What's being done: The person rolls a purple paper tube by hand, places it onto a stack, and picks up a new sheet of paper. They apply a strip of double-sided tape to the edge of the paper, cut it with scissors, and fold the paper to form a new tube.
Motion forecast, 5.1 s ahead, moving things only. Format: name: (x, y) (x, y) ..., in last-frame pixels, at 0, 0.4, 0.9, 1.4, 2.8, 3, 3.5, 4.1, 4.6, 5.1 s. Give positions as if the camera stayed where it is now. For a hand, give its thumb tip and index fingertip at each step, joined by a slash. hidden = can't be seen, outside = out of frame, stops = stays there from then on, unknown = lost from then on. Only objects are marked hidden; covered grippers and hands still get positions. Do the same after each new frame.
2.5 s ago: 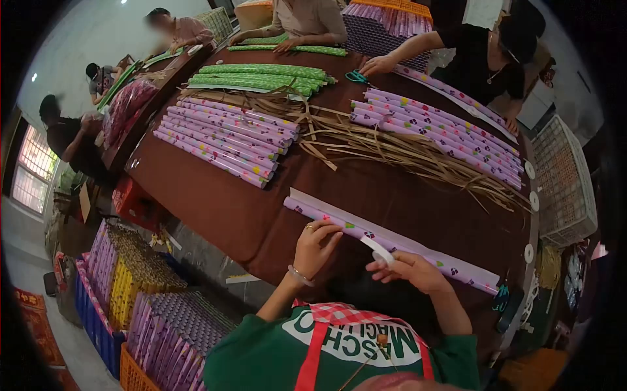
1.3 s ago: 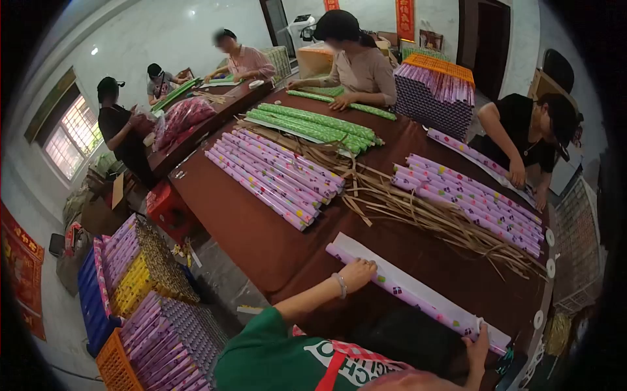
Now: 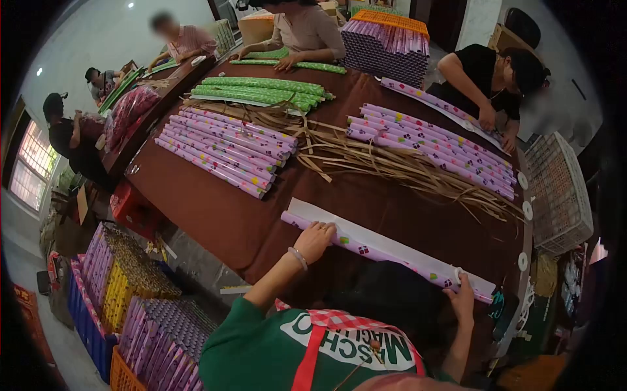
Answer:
white tape roll: (458, 276) (458, 276) (458, 277) hidden (405, 260) (392, 262) (403, 296) (432, 230) (441, 266) (452, 268)

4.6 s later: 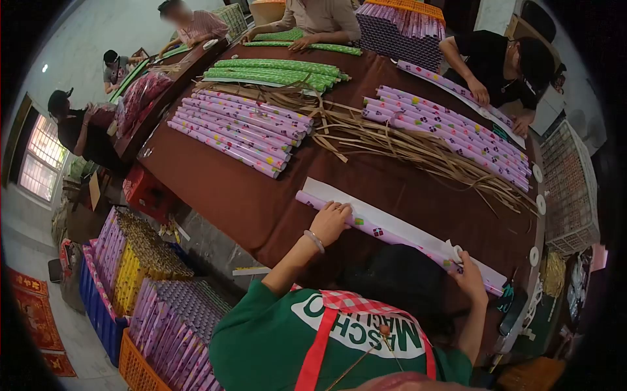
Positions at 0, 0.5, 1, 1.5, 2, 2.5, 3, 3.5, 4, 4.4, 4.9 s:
white tape roll: (455, 253) (465, 256) (464, 257) (492, 250) (437, 253) (361, 196) (335, 190) (331, 192) (337, 193) stops
purple patterned paper tube with white flap: (402, 237) (403, 236) (404, 237) (401, 237) (404, 237) (397, 235) (385, 231) (384, 233) stops
left hand: (347, 227)/(349, 209) (349, 227)/(350, 210) (348, 226)/(351, 210) (350, 227)/(350, 211) (354, 221)/(352, 209) (337, 201)/(336, 196) (322, 187)/(323, 184) (317, 187)/(314, 186) (311, 184)/(308, 185) stops
right hand: (450, 273)/(458, 256) (456, 277)/(467, 260) (456, 277)/(467, 262) (488, 265)/(486, 248) (445, 258)/(433, 250) (371, 197)/(365, 207) (344, 191)/(341, 201) (337, 196)/(340, 201) (335, 194)/(337, 197) stops

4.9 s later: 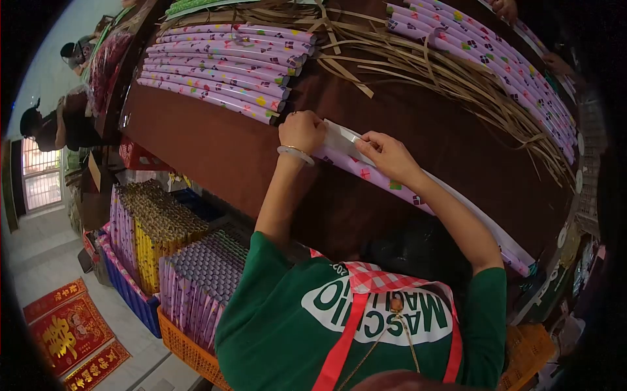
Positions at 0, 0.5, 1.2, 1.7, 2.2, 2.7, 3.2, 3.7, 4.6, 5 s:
white tape roll: (361, 141) (361, 140) (429, 178) (457, 198) (450, 193) (448, 193) (445, 191) (445, 188) (441, 183) (441, 183)
purple patterned paper tube with white flap: (416, 198) (417, 198) (427, 199) (429, 202) (430, 201) (431, 202) (429, 202) (427, 200) stops
left hand: (322, 126)/(317, 126) (320, 124)/(317, 123) (322, 123)/(317, 124) (324, 123)/(314, 123) (323, 123)/(313, 122) (322, 124)/(312, 121) (322, 123)/(311, 121) (321, 124)/(315, 125) (330, 127)/(295, 124) (313, 116)/(298, 120)
right hand: (357, 143)/(361, 144) (358, 141)/(361, 143) (428, 176)/(429, 180) (450, 193)/(455, 199) (446, 191)/(453, 194) (445, 190)/(452, 194) (445, 189)/(452, 191) (442, 188)/(451, 192) (440, 185)/(448, 188) (440, 184)/(449, 187)

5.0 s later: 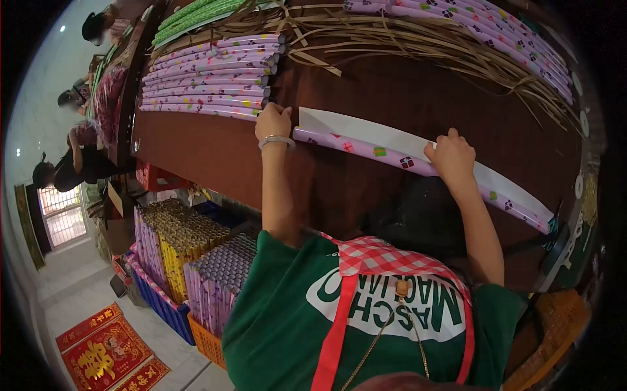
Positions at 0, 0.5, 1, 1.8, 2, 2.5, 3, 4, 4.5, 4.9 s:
white tape roll: (433, 146) (434, 146) (433, 146) (430, 146) (430, 145) (429, 146) (444, 154) (532, 201) (529, 200) (527, 199)
purple patterned paper tube with white flap: (419, 161) (421, 161) (420, 161) (421, 164) (421, 163) (422, 164) (429, 167) (445, 171) stops
left hand: (295, 107)/(283, 113) (351, 120)/(344, 118) (304, 109)/(299, 107) (400, 137)/(388, 124) (359, 123)/(345, 114) (421, 141)/(412, 137) (421, 143)/(413, 136) (419, 141)/(426, 126) (413, 147)/(463, 152) (412, 148)/(462, 159)
right hand: (432, 146)/(442, 148) (432, 147)/(442, 148) (431, 147)/(441, 149) (429, 148)/(440, 148) (431, 147)/(441, 148) (432, 146)/(441, 148) (438, 161)/(452, 157) (528, 195)/(529, 201) (524, 194)/(531, 202) (522, 193)/(528, 199)

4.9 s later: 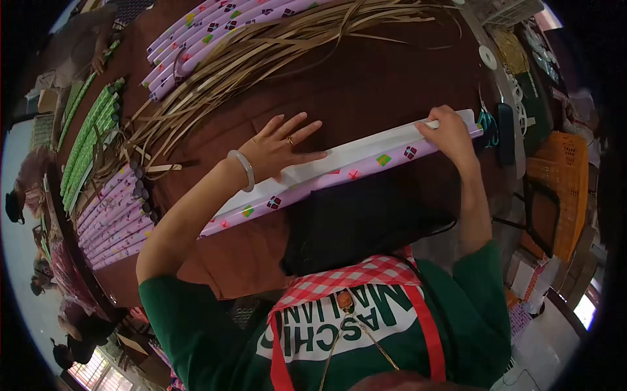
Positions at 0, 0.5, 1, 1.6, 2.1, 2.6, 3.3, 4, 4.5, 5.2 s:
white tape roll: (431, 125) (429, 124) (425, 123) (422, 123) (420, 125) (420, 124) (421, 123) (451, 117) (475, 119) (467, 119)
purple patterned paper tube with white flap: (323, 177) (324, 176) (323, 174) (318, 174) (315, 172) (311, 174) (317, 172) (335, 178) stops
left hand: (277, 181)/(325, 155) (276, 180)/(325, 158) (276, 180)/(324, 158) (296, 172)/(326, 158) (374, 146)/(389, 142) (264, 184)/(281, 176) (305, 173)/(319, 162) (389, 146)/(404, 135) (375, 154)/(394, 141) (374, 156)/(388, 140)
right hand: (420, 126)/(433, 124) (419, 124)/(432, 122) (416, 124)/(429, 121) (415, 126)/(426, 118) (415, 126)/(426, 121) (416, 124)/(426, 120) (415, 124)/(426, 118) (438, 117)/(450, 122) (465, 120)/(472, 125) (457, 120)/(468, 118)

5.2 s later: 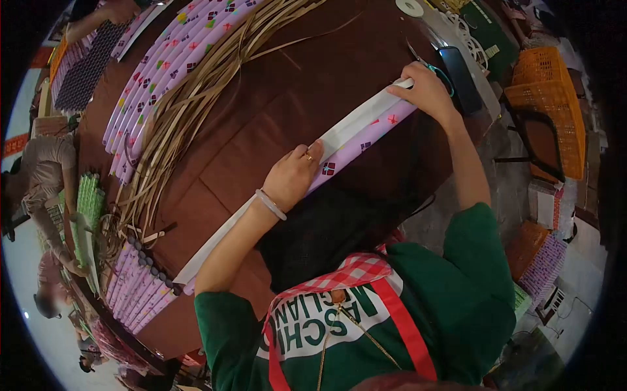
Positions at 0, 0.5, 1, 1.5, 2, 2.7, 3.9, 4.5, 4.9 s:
purple patterned paper tube with white flap: (304, 193) (304, 194) (303, 193) (294, 199) (290, 193) (278, 189) stops
left hand: (311, 168)/(319, 147) (309, 169)/(322, 150) (310, 168)/(321, 148) (322, 153)/(334, 133) (345, 132)/(352, 117) (310, 157)/(320, 131) (250, 309)/(240, 300) stops
right hand: (392, 91)/(405, 83) (391, 91)/(404, 84) (389, 92)/(402, 83) (390, 91)/(401, 81) (388, 92)/(401, 82) (452, 122)/(450, 118) (437, 155)/(433, 150) stops

